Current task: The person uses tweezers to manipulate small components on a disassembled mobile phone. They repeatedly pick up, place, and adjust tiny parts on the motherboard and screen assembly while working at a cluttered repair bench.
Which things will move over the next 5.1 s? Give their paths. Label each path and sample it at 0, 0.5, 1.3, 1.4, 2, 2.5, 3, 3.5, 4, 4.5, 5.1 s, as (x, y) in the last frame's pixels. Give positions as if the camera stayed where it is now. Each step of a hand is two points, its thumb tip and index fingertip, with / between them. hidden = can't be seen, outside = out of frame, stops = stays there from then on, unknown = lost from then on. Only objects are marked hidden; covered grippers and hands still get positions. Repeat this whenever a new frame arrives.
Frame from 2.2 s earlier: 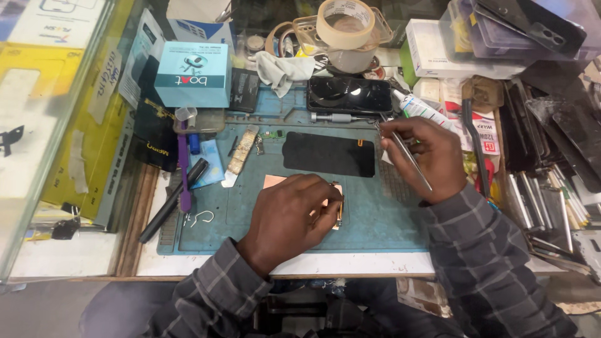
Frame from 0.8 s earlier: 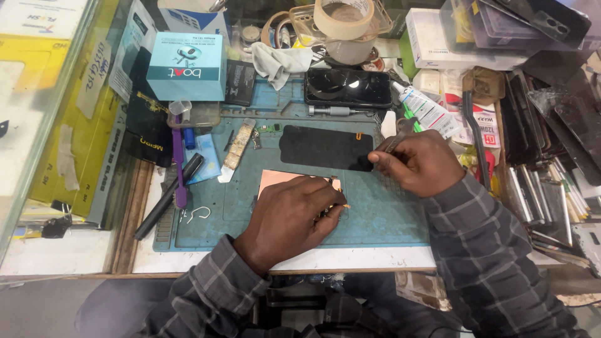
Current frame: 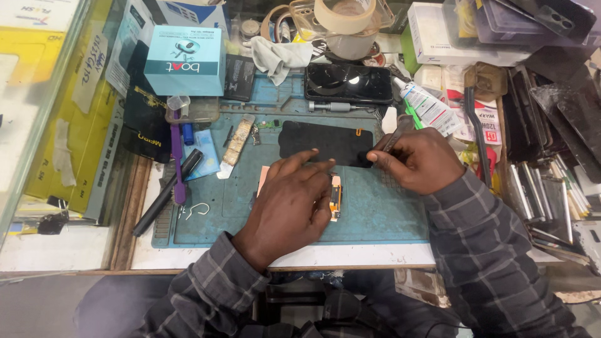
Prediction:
metal tweezers: (393, 140) (393, 140) (396, 138) (397, 137) (412, 140) (401, 147) (388, 159) (385, 149) (391, 138) (396, 125) (393, 135)
left hand: (321, 204)/(322, 197) (314, 206)/(314, 200) (312, 207)/(311, 203) (313, 207)/(311, 203) (319, 197)/(319, 192) (331, 213)/(329, 207) (328, 227)/(323, 221) stops
right hand: (370, 158)/(380, 156) (370, 159)/(380, 157) (373, 157)/(379, 156) (375, 156)/(381, 153) (381, 158)/(376, 159) (376, 166)/(372, 169) (367, 177)/(365, 179) (368, 168)/(369, 168) (374, 152)/(373, 156) (383, 139)/(381, 144) (386, 139)/(380, 148)

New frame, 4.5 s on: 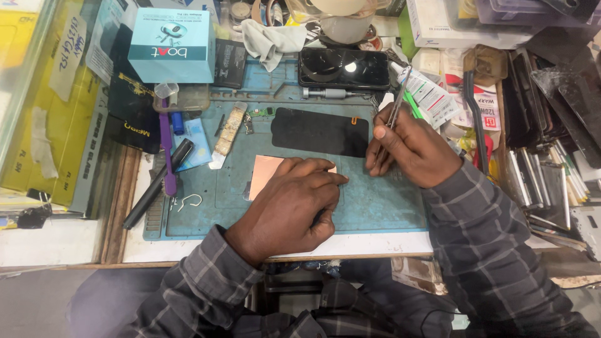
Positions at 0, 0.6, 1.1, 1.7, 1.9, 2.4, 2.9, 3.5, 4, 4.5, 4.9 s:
metal tweezers: (394, 113) (390, 122) (399, 120) (396, 120) (397, 120) (392, 130) (381, 148) (354, 181) (357, 179) stops
left hand: (322, 219)/(316, 216) (324, 219)/(319, 213) (325, 216)/(323, 207) (322, 215)/(321, 207) (325, 210)/(325, 203) (324, 200)/(324, 192) (324, 188)/(325, 178) (323, 198)/(324, 185) (325, 194)/(324, 182) (326, 179)/(325, 181) (326, 185)/(326, 182)
right hand: (381, 127)/(378, 132) (384, 126)/(377, 136) (371, 152)/(378, 136) (368, 156)/(379, 136) (370, 151)/(380, 136) (369, 151)/(380, 136) (365, 152)/(360, 161) (347, 194)/(341, 180) (350, 192)/(342, 177) (344, 184)/(339, 168) (346, 187)/(341, 173)

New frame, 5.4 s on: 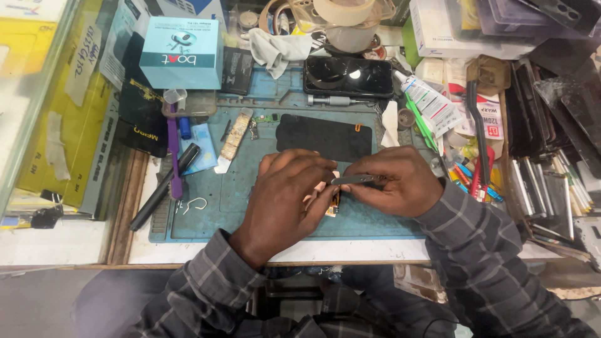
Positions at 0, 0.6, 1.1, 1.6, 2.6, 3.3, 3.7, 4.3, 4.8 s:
metal tweezers: (362, 179) (416, 122) (447, 109) (396, 142) (405, 140) (386, 149) (382, 146) (397, 137) (422, 130)
small orange adhesive strip: (357, 128) (357, 128) (357, 128) (357, 128) (357, 128) (361, 121) (360, 120) (362, 116) (364, 113)
right hand: (350, 189)/(348, 175) (407, 119)/(393, 127) (420, 109)/(399, 120) (378, 143)/(377, 130) (382, 133)/(384, 126) (374, 145)/(375, 134) (372, 144)/(374, 134) (381, 131)/(384, 124) (389, 125)/(396, 123)

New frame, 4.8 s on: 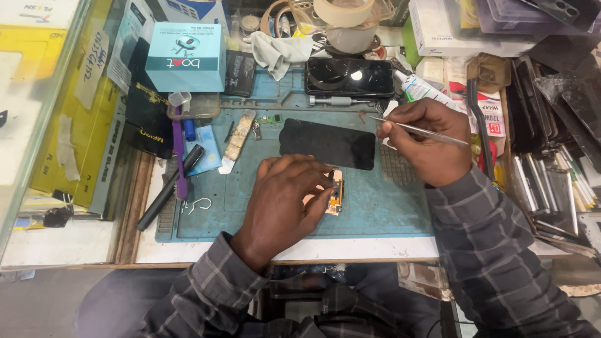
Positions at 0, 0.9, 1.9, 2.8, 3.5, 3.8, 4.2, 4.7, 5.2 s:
metal tweezers: (420, 131) (404, 143) (403, 148) (396, 156) stops
small orange adhesive strip: (362, 115) (348, 151) (344, 152) (335, 163) stops
left hand: (329, 192)/(326, 186) (318, 185)/(315, 185) (318, 160)/(321, 146) (331, 168)/(327, 163) (329, 169)/(328, 165) (330, 169)/(328, 165) (335, 178)/(336, 157) (337, 178)/(333, 162) (333, 174)/(335, 155)
right hand: (387, 127)/(395, 125) (375, 150)/(381, 144) (376, 150)/(385, 146) (368, 161)/(376, 158) stops

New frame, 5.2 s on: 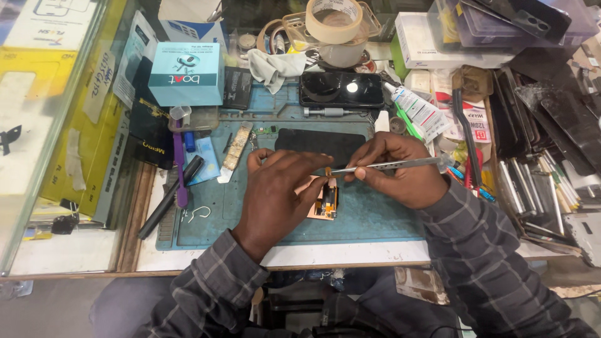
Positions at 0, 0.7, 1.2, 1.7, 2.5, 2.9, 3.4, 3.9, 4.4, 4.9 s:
metal tweezers: (387, 165) (395, 156) (444, 127) (380, 174) (375, 178) (375, 179) (375, 179) (374, 180) (374, 181) (408, 150)
small orange adhesive strip: (328, 172) (338, 163) (346, 156) (350, 174) (344, 179) (345, 179) (341, 182) (338, 180) (337, 181) hidden
left hand: (327, 181)/(328, 163) (319, 172)/(322, 169) (328, 158)/(334, 152) (338, 176)/(336, 171) (335, 184)/(335, 173) (336, 185)/(336, 172) (333, 188)/(334, 177) (330, 182)/(339, 168) (330, 185)/(337, 175) (319, 170)/(324, 164)
right hand: (358, 172)/(368, 168) (372, 158)/(369, 151) (433, 121)/(407, 126) (355, 187)/(356, 167) (347, 187)/(349, 176) (347, 186)/(349, 175) (348, 186)/(349, 175) (348, 189)/(348, 176) (349, 188)/(349, 178) (359, 177)/(381, 122)

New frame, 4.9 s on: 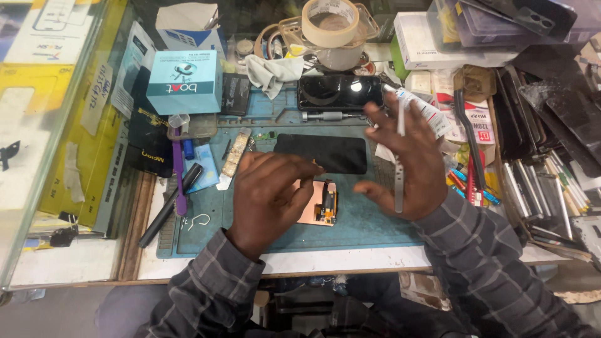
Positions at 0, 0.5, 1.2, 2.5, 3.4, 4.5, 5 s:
metal tweezers: (400, 158) (401, 150) (402, 139) (373, 187) (483, 178) (369, 190) (369, 191)
small orange adhesive strip: hidden hidden hidden (335, 190) (316, 257) (339, 191) (338, 194)
left hand: (311, 179)/(315, 174) (309, 174)/(313, 167) (289, 158)/(293, 153) (328, 205)/(332, 198) (308, 247)/(308, 242) (334, 199)/(335, 192) (332, 197)/(334, 191)
right hand: (352, 185)/(371, 130) (367, 179)/(396, 131) (354, 157)/(382, 101) (346, 191)/(348, 186) (463, 140)/(448, 98) (344, 204)/(350, 189) (344, 203)/(350, 189)

